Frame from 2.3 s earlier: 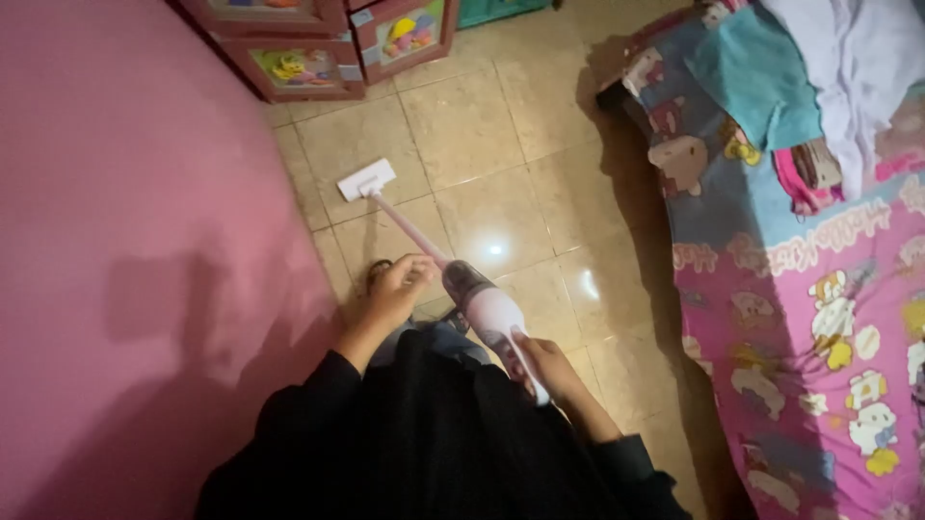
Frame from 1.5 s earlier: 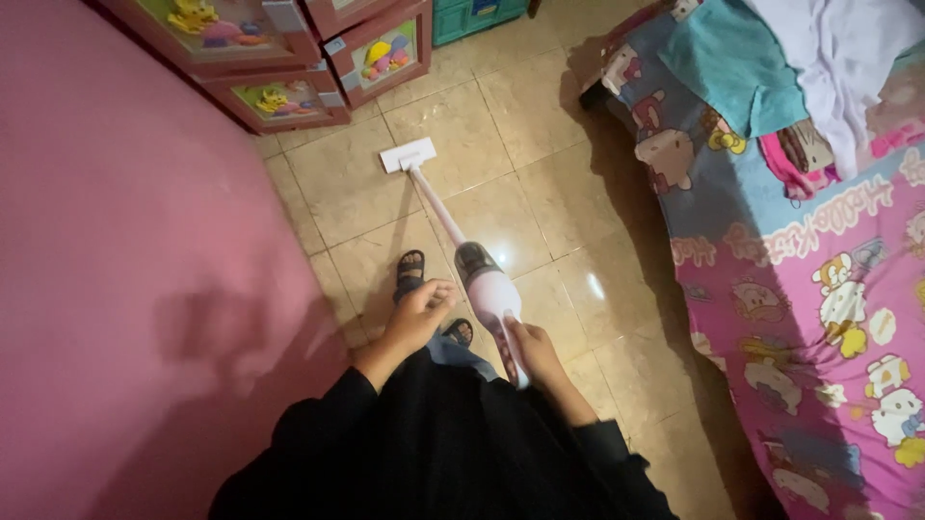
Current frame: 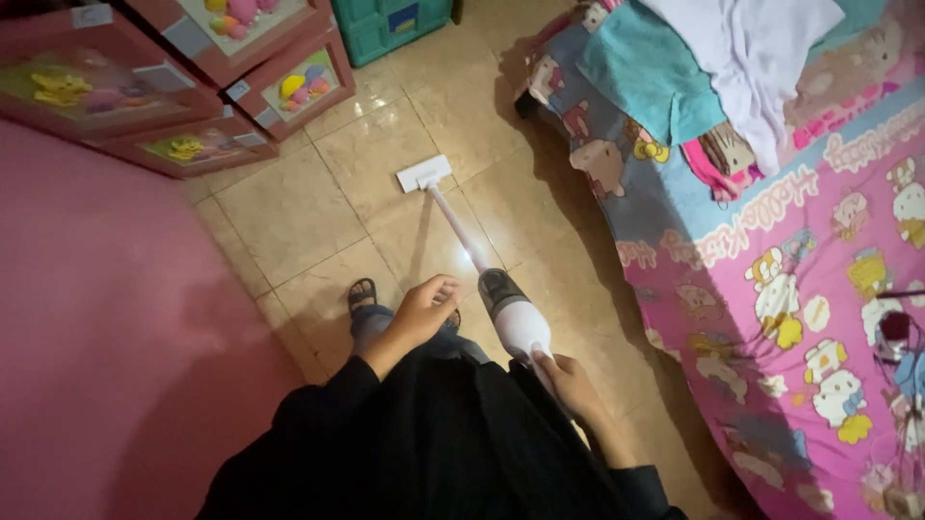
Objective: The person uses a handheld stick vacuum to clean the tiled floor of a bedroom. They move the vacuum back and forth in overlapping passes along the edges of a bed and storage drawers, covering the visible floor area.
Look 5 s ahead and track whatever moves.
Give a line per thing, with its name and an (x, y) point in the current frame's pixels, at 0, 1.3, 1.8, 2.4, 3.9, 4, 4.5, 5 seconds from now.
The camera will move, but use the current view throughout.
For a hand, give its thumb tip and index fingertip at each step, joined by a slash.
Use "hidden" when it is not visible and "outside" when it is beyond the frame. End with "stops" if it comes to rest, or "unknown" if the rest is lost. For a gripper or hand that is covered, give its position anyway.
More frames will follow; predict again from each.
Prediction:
white handheld stick vacuum: (496, 287) (478, 250) (433, 138) (460, 118) (588, 154) (602, 163) (585, 109) (586, 68)
left hand: (455, 296)/(460, 283) (494, 319)/(497, 303) (442, 215)/(443, 200) (471, 180)/(480, 180) (578, 170)/(574, 167) (590, 166)/(586, 167) (596, 161)/(594, 158) (590, 166)/(583, 162)
right hand: (531, 353)/(530, 367) (502, 300)/(495, 326) (449, 185)/(441, 215) (485, 173)/(478, 203) (622, 205)/(610, 237) (640, 217)/(627, 246) (613, 152)/(600, 183) (604, 108)/(594, 133)

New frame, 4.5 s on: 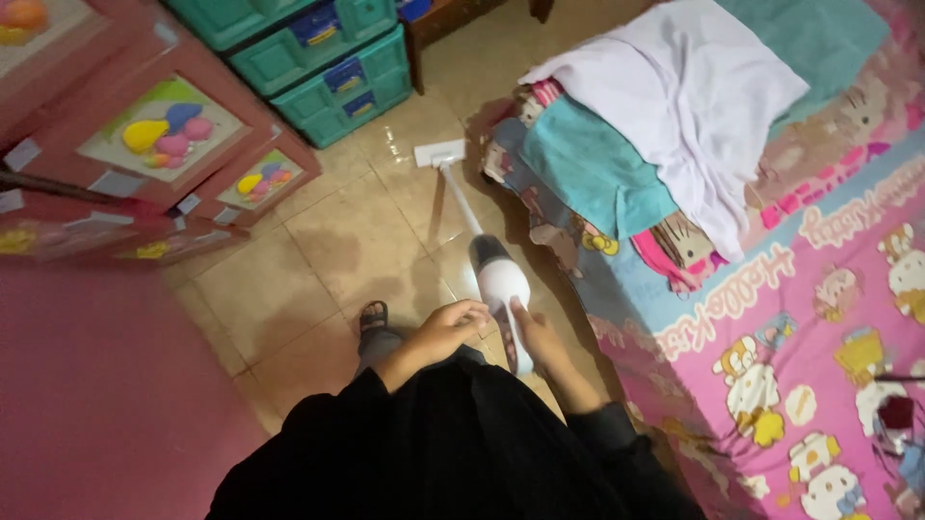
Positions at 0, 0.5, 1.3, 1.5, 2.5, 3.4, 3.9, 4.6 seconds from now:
white handheld stick vacuum: (486, 251) (481, 212) (458, 287) (435, 252) (433, 382) (450, 391) (449, 408) (412, 507)
left hand: (485, 322)/(491, 309) (484, 322)/(485, 307) (439, 311)/(448, 305) (407, 299)/(417, 292) (417, 410)/(426, 400) (399, 460)/(408, 444) (399, 485)/(410, 466) (394, 502)/(404, 493)
right hand: (513, 300)/(506, 326) (504, 252)/(494, 277) (480, 350)/(463, 374) (449, 308)/(437, 336) (430, 463)/(412, 483) (439, 451)/(420, 459) (435, 471)/(415, 478) outside

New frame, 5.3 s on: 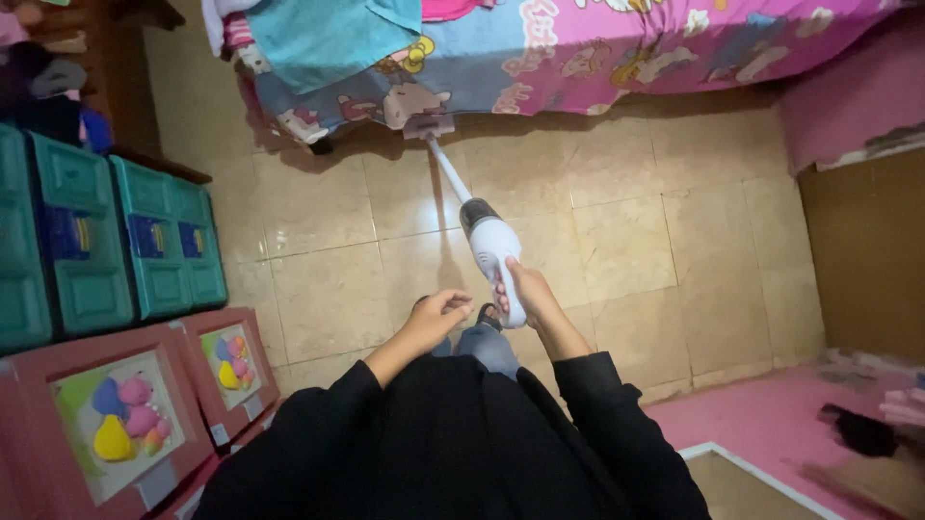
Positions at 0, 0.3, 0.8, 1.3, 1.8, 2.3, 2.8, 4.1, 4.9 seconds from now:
white handheld stick vacuum: (477, 217) (496, 250) (526, 316) (527, 233) (576, 236) (633, 316) (615, 250) (635, 290) (630, 253)
left hand: (471, 309)/(470, 299) (482, 312)/(484, 302) (491, 307)/(497, 304) (499, 302)/(499, 292) (580, 315)/(576, 307) (623, 319)/(624, 313) (624, 318)/(615, 309) (638, 324)/(629, 315) (612, 285)/(604, 279)
right hand: (504, 259)/(495, 279) (534, 305)/(525, 326) (568, 389)/(548, 406) (554, 284)/(543, 300) (606, 284)/(594, 303) (688, 382)/(683, 404) (645, 298)/(634, 318) (676, 351)/(661, 368) (667, 312)/(658, 331)

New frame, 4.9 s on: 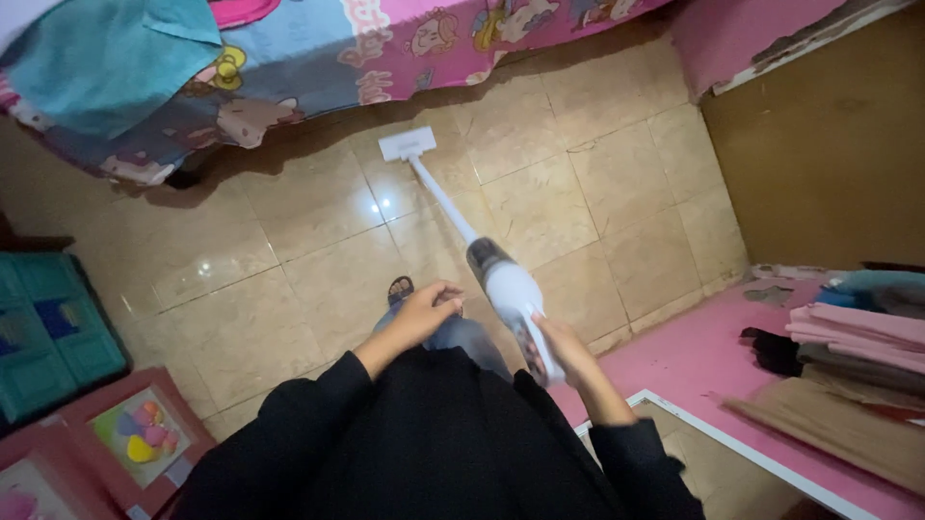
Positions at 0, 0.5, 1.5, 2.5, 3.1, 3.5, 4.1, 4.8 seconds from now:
white handheld stick vacuum: (486, 257) (499, 317) (477, 348) (392, 411) (401, 438) (416, 503) (354, 467) (467, 448)
left hand: (461, 302)/(460, 292) (462, 307)/(464, 300) (499, 408)/(492, 391) (421, 457)/(418, 437) (397, 482)/(400, 465) (391, 490)/(394, 481) (394, 500)/(394, 484) (495, 494)/(494, 481)
right hand: (529, 313)/(527, 332) (565, 380)/(558, 399) (540, 379)/(548, 397) (447, 443)/(460, 456) (472, 480)/(486, 484) outside (414, 493)/(432, 503) (545, 464)/(564, 480)

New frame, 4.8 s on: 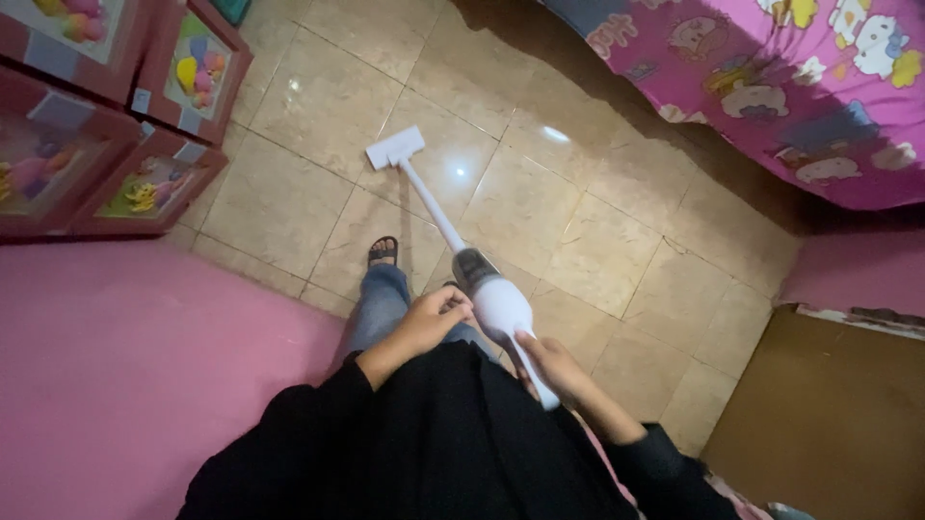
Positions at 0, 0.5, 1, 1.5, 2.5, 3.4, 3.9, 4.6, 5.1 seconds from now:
white handheld stick vacuum: (471, 267) (481, 285) (441, 231) (521, 330) (497, 225) (544, 352) (535, 269) (553, 334) (554, 337)
left hand: (471, 306)/(470, 305) (483, 309)/(482, 309) (470, 306)/(473, 303) (499, 328)/(498, 330) (486, 322)/(485, 316) (499, 329)/(501, 328) (493, 326)/(493, 321) (530, 368)/(531, 365) (541, 379)/(544, 378)
right hand: (518, 337)/(518, 364) (509, 346)/(519, 359) (470, 282)/(472, 309) (573, 400)/(563, 431) (525, 270)/(511, 292) (589, 440)/(568, 465) (558, 329)/(544, 347) (586, 404)/(568, 422) (584, 414)/(559, 429)

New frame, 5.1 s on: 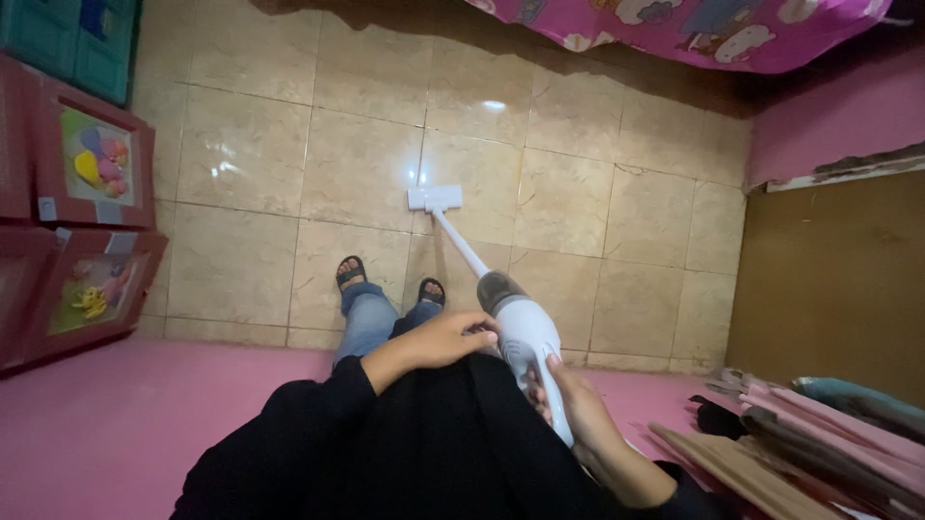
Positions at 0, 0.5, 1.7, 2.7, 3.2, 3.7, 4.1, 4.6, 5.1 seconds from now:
white handheld stick vacuum: (497, 292) (480, 219) (513, 283) (509, 258) (518, 259) (499, 199) (515, 244) (522, 273) (560, 182)
left hand: (495, 336)/(501, 335) (488, 307)/(486, 289) (495, 321)/(501, 313) (522, 348)/(510, 327) (532, 357)/(523, 339) (515, 294)/(502, 272) (483, 263)/(487, 249) (488, 254)/(499, 245) (523, 241)/(521, 229)
right hand: (547, 355)/(529, 378) (504, 266)/(490, 285) (550, 349)/(535, 372) (520, 311)/(501, 334) (527, 315)/(507, 343) (500, 258)/(488, 274) (535, 317)/(520, 335) (534, 357)/(505, 369) (556, 238)/(537, 249)

